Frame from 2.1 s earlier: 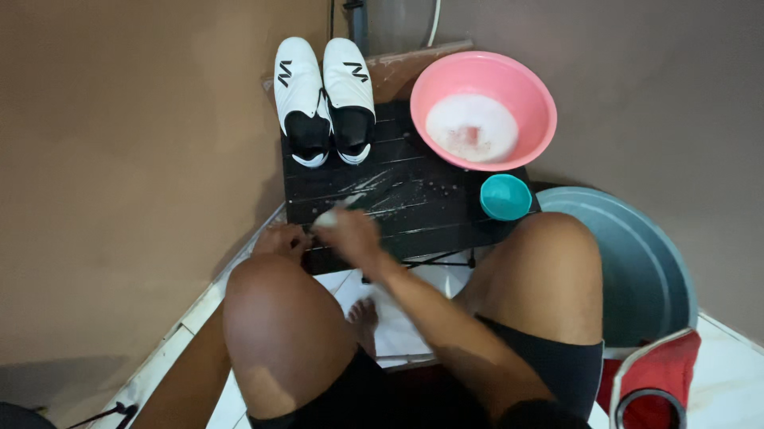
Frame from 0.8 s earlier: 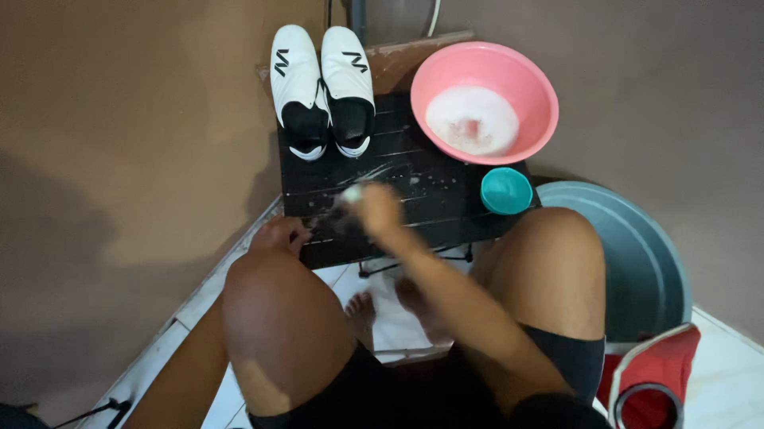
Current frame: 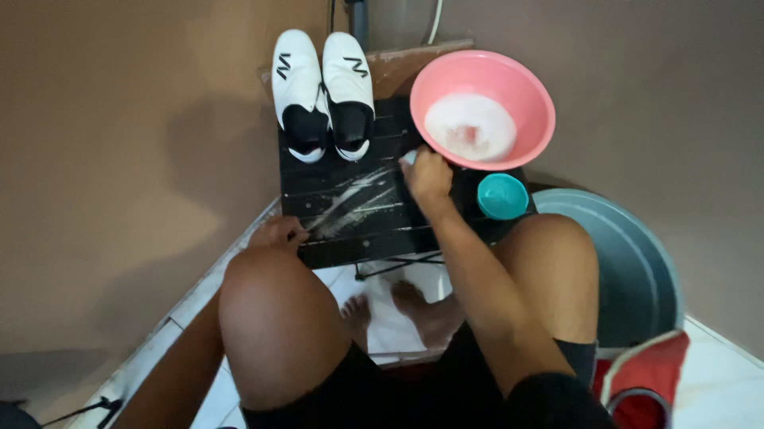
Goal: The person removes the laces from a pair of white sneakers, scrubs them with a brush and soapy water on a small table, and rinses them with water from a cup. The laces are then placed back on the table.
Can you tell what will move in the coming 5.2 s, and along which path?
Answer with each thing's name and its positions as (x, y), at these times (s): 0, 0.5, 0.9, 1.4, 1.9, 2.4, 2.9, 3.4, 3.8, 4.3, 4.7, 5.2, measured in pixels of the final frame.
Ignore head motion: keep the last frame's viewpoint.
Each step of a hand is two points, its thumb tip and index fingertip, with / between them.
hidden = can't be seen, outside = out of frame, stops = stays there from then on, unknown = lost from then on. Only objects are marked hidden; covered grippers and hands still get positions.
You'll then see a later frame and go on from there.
mint green scrub brush: (411, 160) (371, 181) (311, 222) (322, 201) (408, 161) (387, 171) (340, 207) (305, 218) (395, 157) (399, 162) (315, 224) (413, 113)
black shoelaces: (352, 204) (347, 206) (353, 198) (363, 186) (352, 200) (351, 203) (322, 222) (355, 194) (350, 201) stops
right hand: (402, 161)/(420, 159) (365, 184)/(373, 187) (299, 229)/(317, 224) (315, 201)/(325, 201) (398, 164)/(416, 160) (380, 174)/(396, 177) (327, 205)/(345, 208) (293, 225)/(310, 221) (386, 165)/(407, 159) (391, 165)/(408, 163) (301, 230)/(319, 227) (405, 103)/(424, 100)

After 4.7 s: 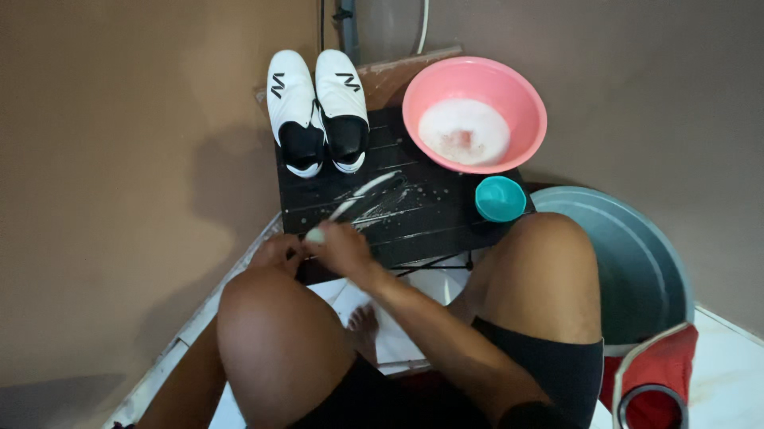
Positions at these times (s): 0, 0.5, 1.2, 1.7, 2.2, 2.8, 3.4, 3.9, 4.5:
mint green scrub brush: (316, 236) (407, 122) (456, 139) (406, 117) (358, 200) (367, 194) (381, 185) (358, 203) (378, 187)
black shoelaces: (355, 209) (352, 214) (353, 212) (348, 219) (340, 222) (346, 219) (350, 216) (341, 226) (346, 218)
right hand: (304, 243)/(321, 240) (399, 113)/(417, 108) (447, 125)/(467, 126) (391, 112)/(419, 101) (347, 202)/(361, 200) (360, 199)/(374, 193) (371, 187)/(386, 188) (349, 210)/(365, 208) (367, 187)/(389, 182)

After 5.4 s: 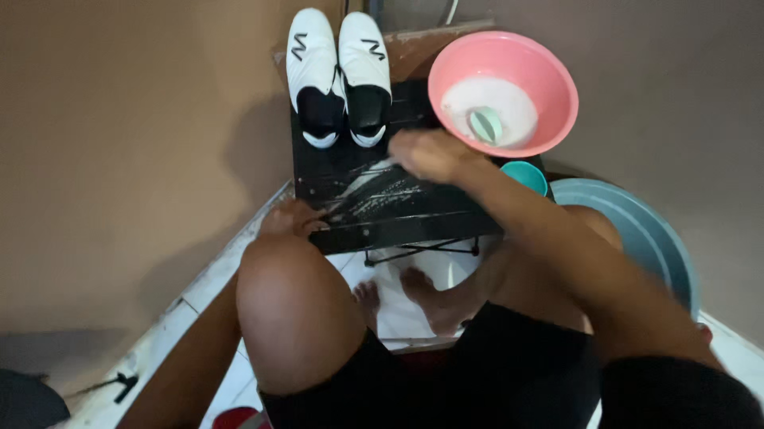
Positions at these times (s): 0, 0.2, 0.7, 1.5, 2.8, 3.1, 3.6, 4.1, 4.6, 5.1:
mint green scrub brush: (485, 124) (485, 124) (485, 124) (485, 124) (470, 117) (454, 83) (338, 211) (336, 204) (389, 159) (431, 149)
black shoelaces: (369, 191) (366, 190) (370, 190) (372, 199) (372, 196) (372, 199) (383, 191) (386, 184) (365, 198) (373, 193)
left hand: (325, 221)/(320, 215) (324, 223)/(322, 205) (321, 213)/(314, 209) (315, 202)/(317, 203) (319, 220)/(318, 209) (321, 222)/(320, 208) (325, 222)/(319, 222) (327, 224)/(318, 225) (327, 226)/(317, 228) (328, 225)/(317, 232)
right hand: (405, 160)/(405, 147) (411, 184)/(399, 169) (410, 182)/(408, 174) (421, 173)/(421, 180) (470, 117)/(480, 115) (442, 78)/(456, 90) (332, 204)/(345, 210) (337, 197)/(347, 200) (379, 167)/(395, 172) (416, 153)/(433, 155)

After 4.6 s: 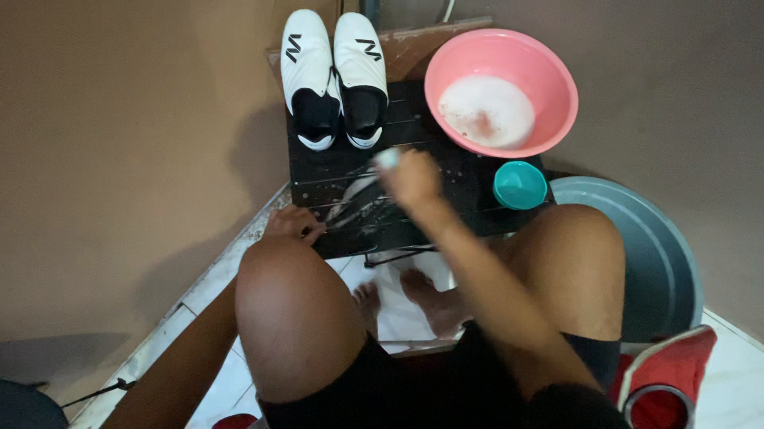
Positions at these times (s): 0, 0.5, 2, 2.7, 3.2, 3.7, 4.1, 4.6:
mint green scrub brush: (388, 161) (431, 150) (328, 216) (342, 206) (329, 205) (413, 149) (359, 198) (336, 199)
black shoelaces: (364, 200) (373, 195) (378, 188) (387, 187) (383, 185) (369, 192) (404, 177) (391, 183)
right hand: (378, 169)/(395, 173) (416, 154)/(433, 156) (322, 218)/(338, 215) (340, 205)/(352, 204) (338, 203)/(349, 199) (400, 160)/(416, 155) (349, 199)/(364, 197) (333, 201)/(344, 202)

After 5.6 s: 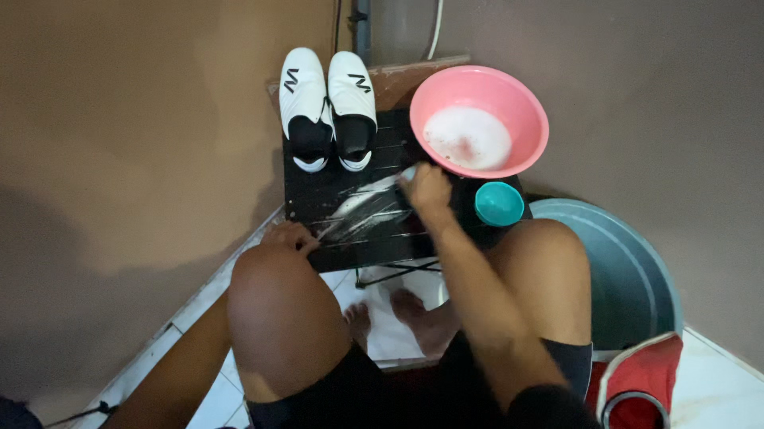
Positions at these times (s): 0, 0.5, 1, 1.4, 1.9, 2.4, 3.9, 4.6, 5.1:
mint green scrub brush: (409, 176) (357, 202) (324, 221) (386, 182) (411, 171) (388, 187) (416, 171) (396, 164) (460, 142)
black shoelaces: (364, 210) (342, 224) (376, 202) (362, 214) (366, 205) (361, 213) (367, 207) (362, 209) (371, 203)
left hand: (320, 240)/(309, 245) (320, 242)/(311, 244) (316, 243)/(311, 247) (320, 241)/(312, 244) (318, 242)/(311, 244) (318, 242)/(310, 245) (319, 238)/(309, 244) (320, 238)/(313, 238) (320, 219)/(315, 221)
right hand: (398, 182)/(411, 182) (352, 209)/(362, 209) (317, 225)/(330, 222) (380, 190)/(394, 187) (399, 181)/(414, 177) (377, 194)/(391, 189) (401, 177)/(416, 175) (395, 157)/(410, 155) (450, 143)/(471, 136)

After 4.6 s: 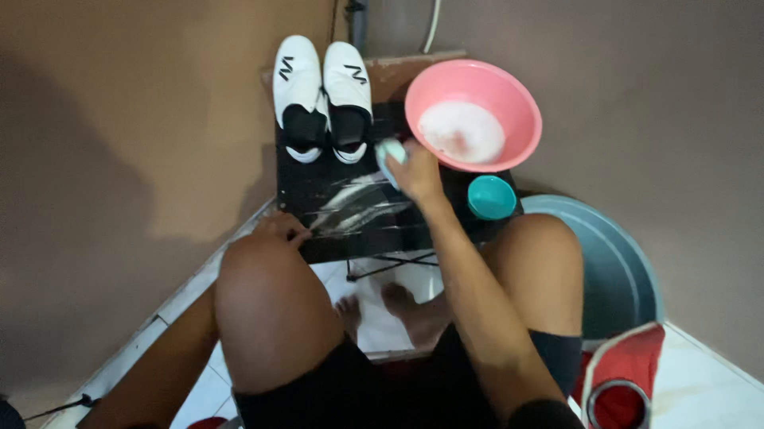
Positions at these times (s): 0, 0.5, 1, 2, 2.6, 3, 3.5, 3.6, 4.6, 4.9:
mint green scrub brush: (392, 158) (456, 139) (464, 147) (464, 147) (464, 147) (464, 147) (463, 146) (452, 142) (377, 175) (363, 186)
black shoelaces: (356, 204) (365, 198) (394, 191) (390, 146) (336, 184) (348, 196) (360, 200) (359, 201) (346, 207) (338, 211)
left hand: (313, 232)/(306, 232) (313, 213)/(308, 214) (389, 201)/(381, 194) (408, 133)/(404, 153) (292, 180)/(283, 177) (307, 209)/(302, 205) (313, 211)/(313, 204) (314, 212)/(314, 204) (310, 226)/(303, 225) (302, 225)/(299, 227)
right hand: (391, 151)/(406, 150) (446, 139)/(467, 133) (415, 191)/(404, 176) (389, 166)/(383, 131) (384, 181)/(381, 186) (390, 194)/(383, 186) (459, 148)/(466, 140) (452, 146)/(459, 139) (367, 178)/(381, 184) (359, 193)/(366, 195)

